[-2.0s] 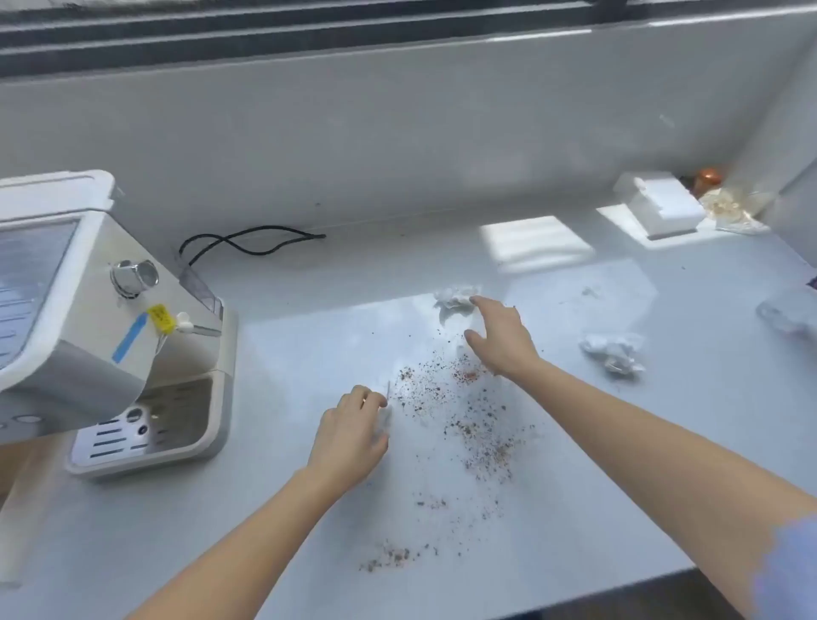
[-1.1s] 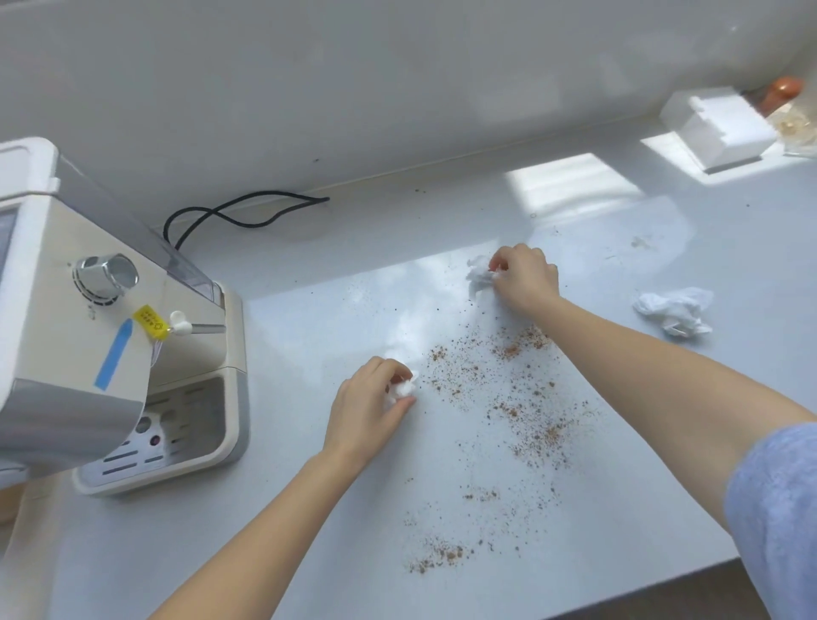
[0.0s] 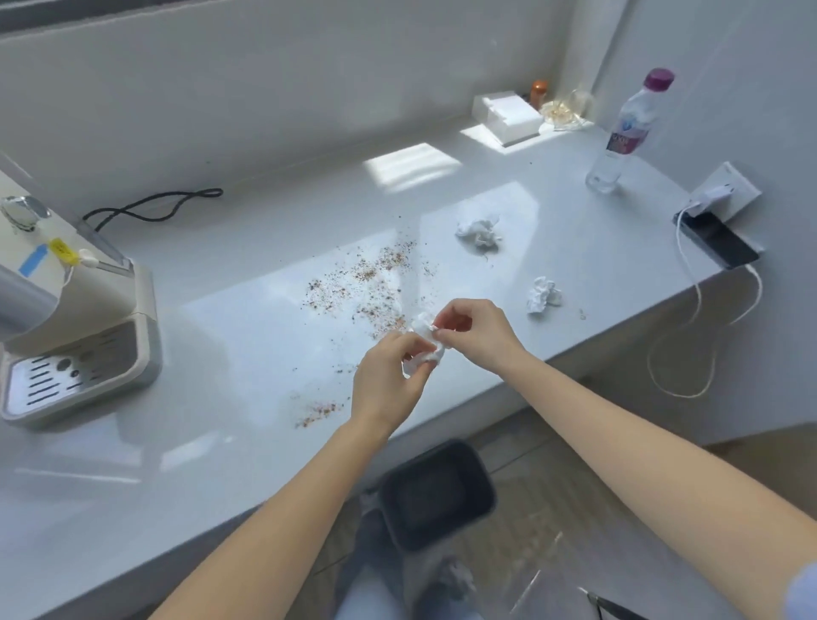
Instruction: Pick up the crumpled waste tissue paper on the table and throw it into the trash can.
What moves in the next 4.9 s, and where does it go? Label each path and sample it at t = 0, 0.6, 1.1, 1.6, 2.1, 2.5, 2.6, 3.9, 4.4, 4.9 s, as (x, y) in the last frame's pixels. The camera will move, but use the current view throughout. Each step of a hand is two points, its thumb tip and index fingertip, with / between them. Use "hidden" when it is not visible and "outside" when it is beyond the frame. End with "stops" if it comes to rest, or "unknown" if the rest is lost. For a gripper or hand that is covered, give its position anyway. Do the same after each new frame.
small crumpled white tissue: (419, 360) (443, 495) (432, 498) hidden hidden hidden hidden hidden hidden hidden
crumpled white tissue: (425, 329) (465, 476) (444, 486) hidden hidden hidden hidden hidden hidden hidden
large crumpled white tissue: (479, 234) (479, 234) (479, 234) (479, 234) (479, 234) (479, 234) (479, 234) (472, 284) (417, 375) (440, 463)
crumpled white tissue: (544, 295) (544, 295) (544, 295) (544, 295) (544, 295) (544, 295) (527, 291) (497, 313) (434, 377) (467, 462)
left hand: (433, 358)/(432, 354) (451, 492)/(443, 495) (439, 496)/(423, 483) (479, 465)/(482, 458) (484, 298)/(487, 295) (467, 251)/(467, 246) (470, 250)/(466, 239) (471, 290)/(464, 283) (424, 384)/(413, 380) (448, 466)/(437, 470)
right hand: (436, 337)/(436, 333) (477, 481)/(472, 480) (465, 498)/(468, 480) (493, 453)/(488, 441) (537, 319)/(536, 306) (532, 304)/(543, 289) (526, 302)/(532, 293) (494, 313)/(499, 314) (443, 382)/(448, 384) (474, 457)/(476, 460)

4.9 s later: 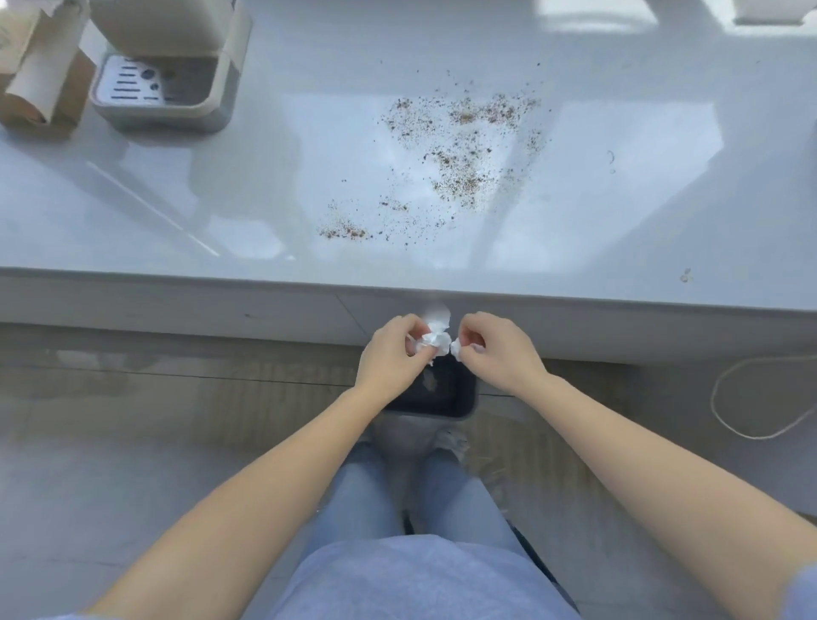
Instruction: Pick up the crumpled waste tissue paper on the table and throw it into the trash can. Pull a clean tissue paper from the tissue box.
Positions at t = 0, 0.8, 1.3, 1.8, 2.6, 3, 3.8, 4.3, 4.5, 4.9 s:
large crumpled white tissue: (435, 337) (408, 355) hidden hidden hidden hidden hidden hidden hidden hidden
crumpled white tissue: (460, 348) (421, 370) hidden hidden hidden hidden hidden hidden hidden hidden
left hand: (439, 341)/(428, 340) (409, 374)/(407, 346) (344, 326)/(330, 284) (121, 285)/(44, 232) outside outside outside outside outside outside
right hand: (469, 347)/(470, 350) (445, 373)/(435, 360) (365, 325)/(340, 304) (181, 282)/(143, 224) outside outside outside outside/(4, 41) outside/(3, 56) outside/(6, 61)

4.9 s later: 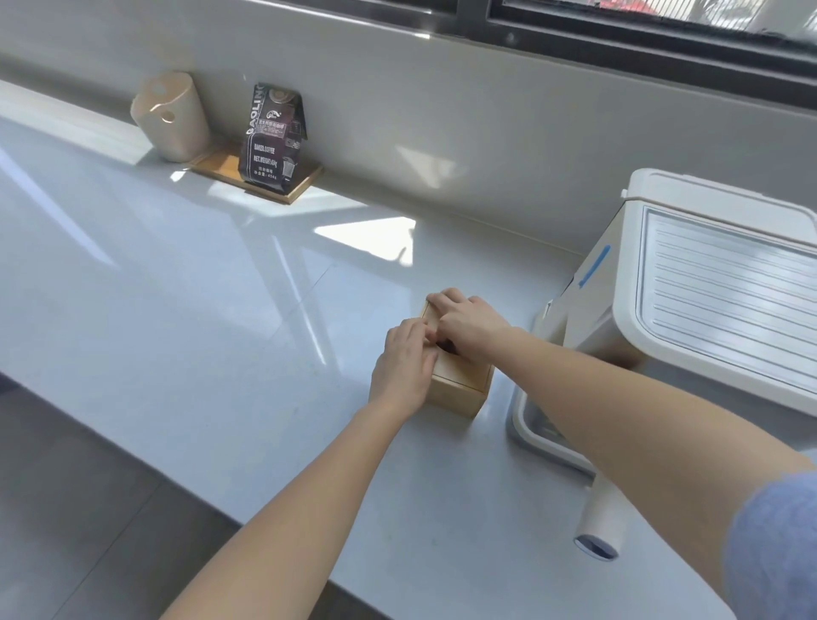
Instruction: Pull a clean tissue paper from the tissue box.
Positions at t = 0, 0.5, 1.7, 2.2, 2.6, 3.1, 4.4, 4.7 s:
white tissue sheets: hidden hidden (440, 342) (447, 341) (457, 333) (447, 327) (451, 308) (411, 328)
left hand: (430, 348)/(431, 337) (426, 350)/(431, 334) (430, 351)/(431, 328) (440, 350)/(438, 325) (436, 338)/(440, 318) (426, 338)/(442, 319) (438, 298)/(433, 290) (388, 294)/(391, 290)
right hand: (441, 338)/(438, 344) (451, 347)/(452, 352) (449, 337)/(454, 349) (461, 342)/(462, 324) (462, 310)/(460, 304) (437, 349)/(436, 307) (483, 245)/(459, 253) (420, 340)/(417, 322)

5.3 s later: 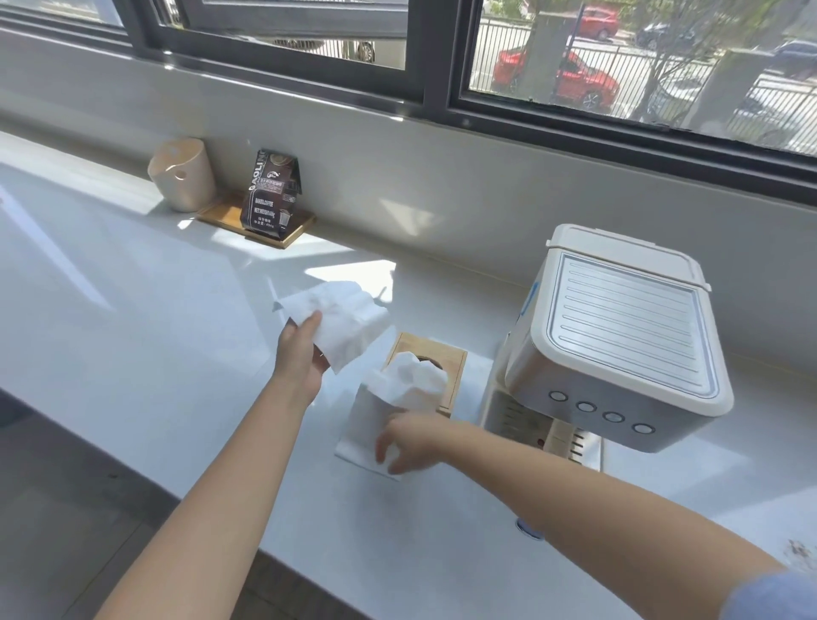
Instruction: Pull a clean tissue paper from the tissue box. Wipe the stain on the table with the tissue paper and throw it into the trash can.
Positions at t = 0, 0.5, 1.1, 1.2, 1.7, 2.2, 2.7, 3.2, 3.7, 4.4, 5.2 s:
white tissue sheets: (336, 320) (325, 359) (359, 391) (358, 393) (333, 387) (339, 409) (388, 449) (433, 492) outside outside outside
left hand: (320, 311)/(323, 297) (318, 353)/(319, 331) (318, 341)/(365, 361) (327, 345)/(368, 360) (319, 369)/(329, 361) (315, 393)/(327, 377) (328, 359)/(387, 377) (422, 470)/(438, 454) outside outside outside
right hand: (387, 466)/(377, 454) (361, 490)/(367, 491) (374, 358)/(368, 339) (377, 362)/(367, 343) (408, 421)/(408, 389) (413, 309)/(411, 306) (383, 383)/(370, 378) (447, 436)/(432, 411) outside outside outside

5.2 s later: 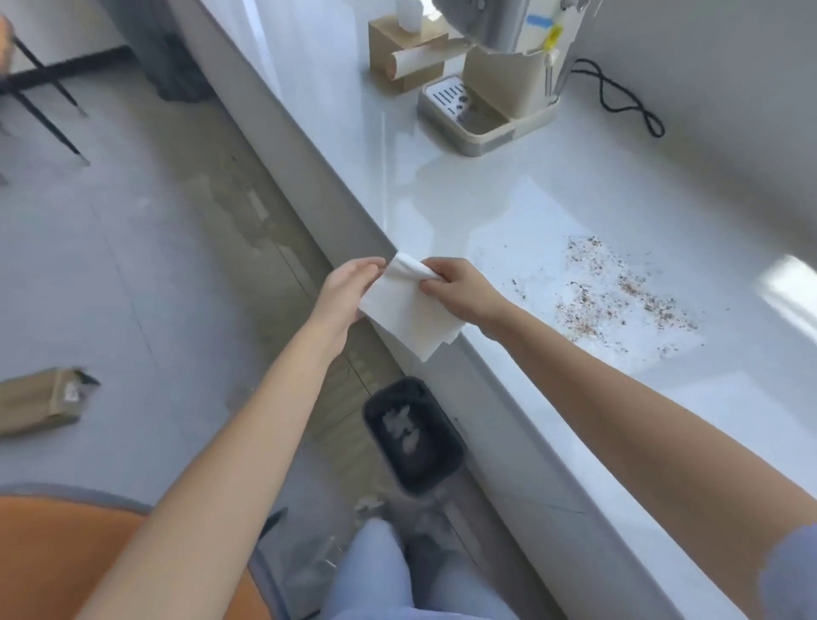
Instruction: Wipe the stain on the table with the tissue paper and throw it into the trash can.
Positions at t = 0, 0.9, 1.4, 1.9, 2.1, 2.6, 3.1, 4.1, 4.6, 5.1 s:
white tissue sheets: (414, 307) (409, 409) (409, 414) (402, 414) (386, 409) (372, 357) (505, 306) (696, 329) (601, 307) (705, 305)
gray plastic trash can: (414, 435) (414, 435) (415, 437) (397, 431) (376, 426) (378, 407) (418, 415) (409, 394) (403, 403) (414, 381)
left hand: (372, 267)/(387, 264) (393, 451)/(377, 459) (393, 456)/(387, 463) (369, 449)/(371, 456) (346, 448)/(347, 452) (313, 405)/(306, 424) (366, 430)/(358, 433) (358, 413)/(349, 425) (365, 415)/(349, 431) (389, 412)/(372, 423)
right hand: (434, 286)/(423, 292) (423, 403)/(412, 396) (418, 406)/(411, 398) (413, 406)/(405, 397) (402, 403)/(387, 398) (400, 349)/(376, 336) (531, 303)/(516, 291) (700, 344)/(698, 329) (589, 332)/(588, 308) (690, 314)/(679, 307)

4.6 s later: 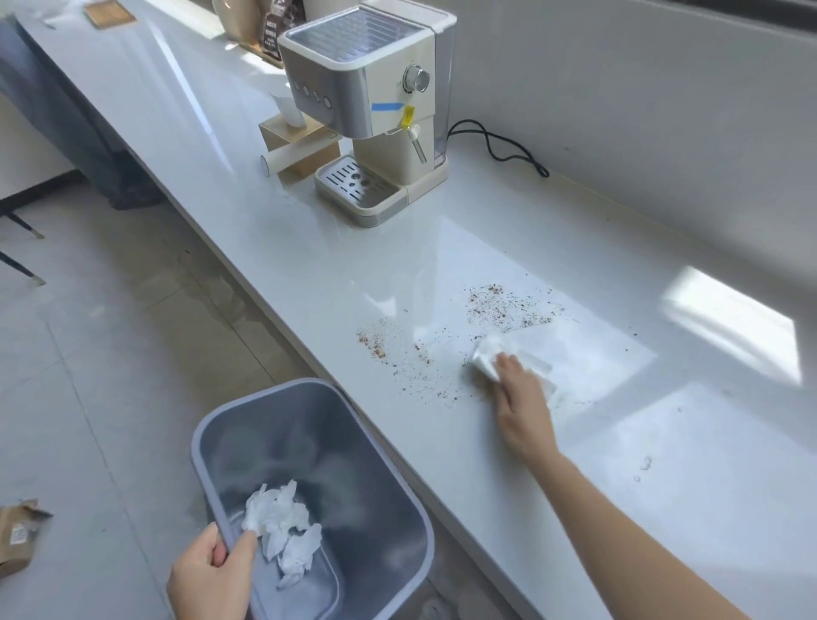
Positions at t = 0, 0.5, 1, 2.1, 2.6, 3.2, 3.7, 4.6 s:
white tissue sheets: (504, 359) (608, 337) (529, 341) (670, 385) (491, 410) (526, 399) (599, 283) (576, 278)
gray plastic trash can: (313, 505) (322, 467) (328, 454) (323, 464) (335, 466) (340, 446) (340, 416) (340, 452)
left hand: (254, 536)/(235, 561) (279, 528)/(242, 554) (285, 510)/(258, 530) (275, 495)/(244, 501) (278, 493)/(251, 504) (281, 490)/(258, 506) (286, 484)/(278, 491) (281, 479)/(258, 491)
right hand: (497, 387)/(493, 362) (595, 349)/(587, 341) (550, 350)/(538, 361) (690, 407)/(679, 399) (506, 441)/(507, 439) (533, 426)/(538, 421) (600, 300)/(601, 305) (582, 297)/(581, 294)

